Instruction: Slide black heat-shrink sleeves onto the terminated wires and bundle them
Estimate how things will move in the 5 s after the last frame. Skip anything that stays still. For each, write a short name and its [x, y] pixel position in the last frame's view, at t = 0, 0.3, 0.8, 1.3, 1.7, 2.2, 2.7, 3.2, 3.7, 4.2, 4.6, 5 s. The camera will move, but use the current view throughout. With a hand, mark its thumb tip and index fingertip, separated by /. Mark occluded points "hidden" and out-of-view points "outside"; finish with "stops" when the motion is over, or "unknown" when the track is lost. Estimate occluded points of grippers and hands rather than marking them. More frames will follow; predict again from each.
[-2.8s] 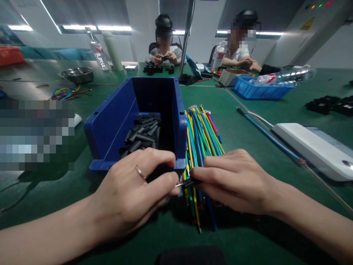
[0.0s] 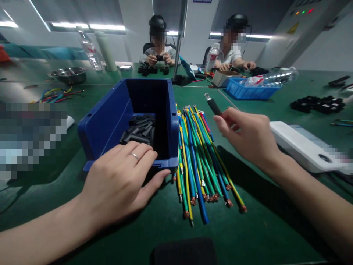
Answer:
short red wire with black sleeve: [219, 115] [224, 118] [219, 128] [220, 133] [219, 127] [220, 121] [227, 116] [236, 117] [238, 114] [246, 113] stops
thick blue wire with black sleeve: [242, 110] [242, 110] [242, 110] [242, 110] [242, 110] [242, 110] [242, 110] [240, 108] [243, 110] [249, 114] stops
left hand: [165, 172]/[155, 160] [163, 172]/[156, 165] [178, 168]/[158, 159] [189, 170]/[157, 161] [184, 171]/[156, 172] [180, 170]/[159, 170] [177, 171]/[163, 166] [180, 170]/[161, 166] [186, 169]/[161, 168] stops
right hand: [216, 119]/[224, 129] [221, 120]/[228, 130] [214, 124]/[219, 135] [214, 130]/[215, 121] [214, 133]/[210, 127] [218, 128]/[211, 123] [228, 123]/[221, 119] [233, 122]/[229, 120] [240, 119]/[233, 121] [217, 126]/[208, 123] [213, 133]/[204, 126] [211, 134]/[203, 126]

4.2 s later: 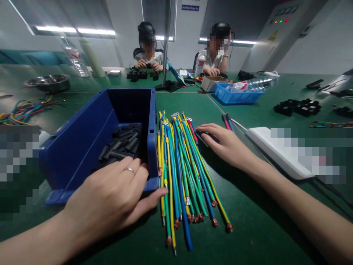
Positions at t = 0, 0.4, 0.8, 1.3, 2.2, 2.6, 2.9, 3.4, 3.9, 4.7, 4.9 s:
short red wire with ring terminal: [193, 131] [193, 131] [193, 131] [194, 130] [202, 133] [202, 134] [204, 136] [210, 136] [218, 129] [214, 129] [205, 126]
black heat-shrink sleeve: hidden hidden hidden hidden [140, 170] [148, 174] [154, 180] [155, 182] [147, 183] stops
short blue wire with ring terminal: [196, 135] [196, 135] [196, 135] [196, 135] [204, 131] [205, 133] [207, 135] [193, 147] stops
left hand: [164, 191]/[142, 185] [164, 191]/[142, 185] [164, 192]/[141, 187] [164, 191]/[142, 186] [138, 181]/[134, 177] [137, 188]/[145, 180] [136, 195]/[153, 189] [136, 191]/[152, 188] [141, 189]/[149, 178] [144, 192]/[151, 182] [143, 191]/[151, 181]
right hand: [203, 135]/[195, 132] [200, 143]/[191, 135] [197, 144]/[190, 135] [199, 139]/[195, 128] [210, 141]/[199, 130] [206, 139]/[202, 132] [208, 139]/[202, 131] [208, 134]/[204, 135] [213, 132]/[209, 125] [207, 133]/[203, 127] [202, 132]/[198, 127]

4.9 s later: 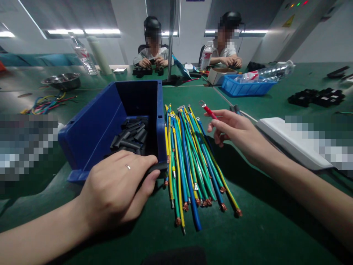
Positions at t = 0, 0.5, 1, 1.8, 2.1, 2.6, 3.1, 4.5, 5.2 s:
short red wire with ring terminal: [213, 116] [200, 140] [198, 157] [195, 163] [191, 166] [187, 167] [186, 169] [186, 167] [191, 165]
black heat-shrink sleeve: [158, 167] [159, 168] [160, 168] [160, 171] [160, 172] [161, 171] [161, 173] [164, 169] [170, 168]
left hand: [153, 174]/[160, 165] [155, 175]/[159, 166] [159, 180]/[158, 166] [157, 183]/[154, 171] [158, 182]/[155, 170] [160, 183]/[156, 171] [160, 185]/[158, 170] [163, 190]/[163, 161] [158, 177]/[157, 166]
right hand: [210, 121]/[205, 117] [203, 145]/[197, 149] [203, 162]/[197, 161] [199, 167]/[191, 163] [196, 168]/[187, 163] [194, 170]/[182, 164] [192, 174]/[179, 165] [190, 173]/[184, 169] [198, 169]/[193, 165]

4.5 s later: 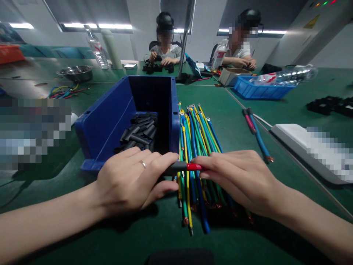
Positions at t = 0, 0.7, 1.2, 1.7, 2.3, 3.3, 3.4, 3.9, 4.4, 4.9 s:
short red wire with ring terminal: [198, 167] [205, 165] [203, 169] [197, 174] stops
black heat-shrink sleeve: [176, 167] [183, 166] [185, 170] [183, 173] [183, 173] [185, 175] stops
left hand: [176, 188]/[175, 159] [171, 175]/[169, 163] [171, 179]/[174, 164] [171, 181]/[174, 166] [173, 179]/[175, 165] [167, 173]/[168, 172] [166, 173]/[168, 172] [168, 174]/[167, 174] [170, 175]/[168, 173] [167, 175]/[168, 172]
right hand: [203, 174]/[196, 169] [212, 169]/[205, 166] [206, 173]/[200, 169] [202, 179]/[198, 176] [196, 178]/[191, 174] [197, 178]/[197, 182] [196, 179]/[198, 185] [197, 180]/[205, 189] [196, 181]/[204, 189] [194, 185]/[199, 181]

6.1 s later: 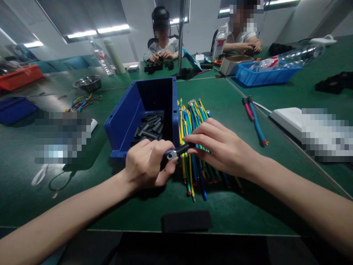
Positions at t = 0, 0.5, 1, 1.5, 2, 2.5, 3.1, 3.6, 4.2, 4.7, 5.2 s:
left hand: [175, 158]/[175, 149] [170, 155]/[172, 156] [177, 162]/[165, 143] [171, 161]/[169, 154] [171, 157]/[169, 151] [171, 154]/[171, 150] [169, 154]/[169, 153] [170, 154]/[169, 153] [171, 156]/[170, 153] [169, 156]/[170, 156] [167, 154]/[171, 149]
right hand: [189, 148]/[186, 144] [187, 150]/[183, 145] [194, 151]/[185, 144] [190, 152]/[185, 148] [190, 148]/[195, 155] [188, 152]/[186, 146] [189, 151]/[192, 158] [190, 151]/[191, 160] [187, 153]/[188, 156] stops

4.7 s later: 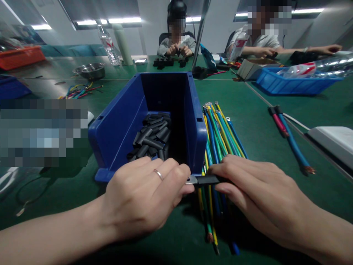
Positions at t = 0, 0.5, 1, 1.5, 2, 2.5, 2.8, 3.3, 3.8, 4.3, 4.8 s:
left hand: [189, 187]/[186, 180] [186, 182]/[191, 173] [189, 184]/[190, 174] [188, 184]/[191, 177] [186, 183]/[189, 177] [183, 180]/[187, 184] [182, 179]/[185, 188] [181, 181]/[183, 191] [176, 177]/[181, 185] [190, 184]/[193, 173] [187, 185]/[192, 178]
right hand: [216, 184]/[211, 182] [217, 181]/[212, 185] [213, 182]/[208, 179] [215, 184]/[207, 178] [221, 185]/[208, 178] [221, 182]/[211, 183] [221, 186]/[211, 186] [214, 190]/[206, 187] [223, 183]/[215, 174] [225, 182]/[221, 182] [227, 181]/[221, 185]

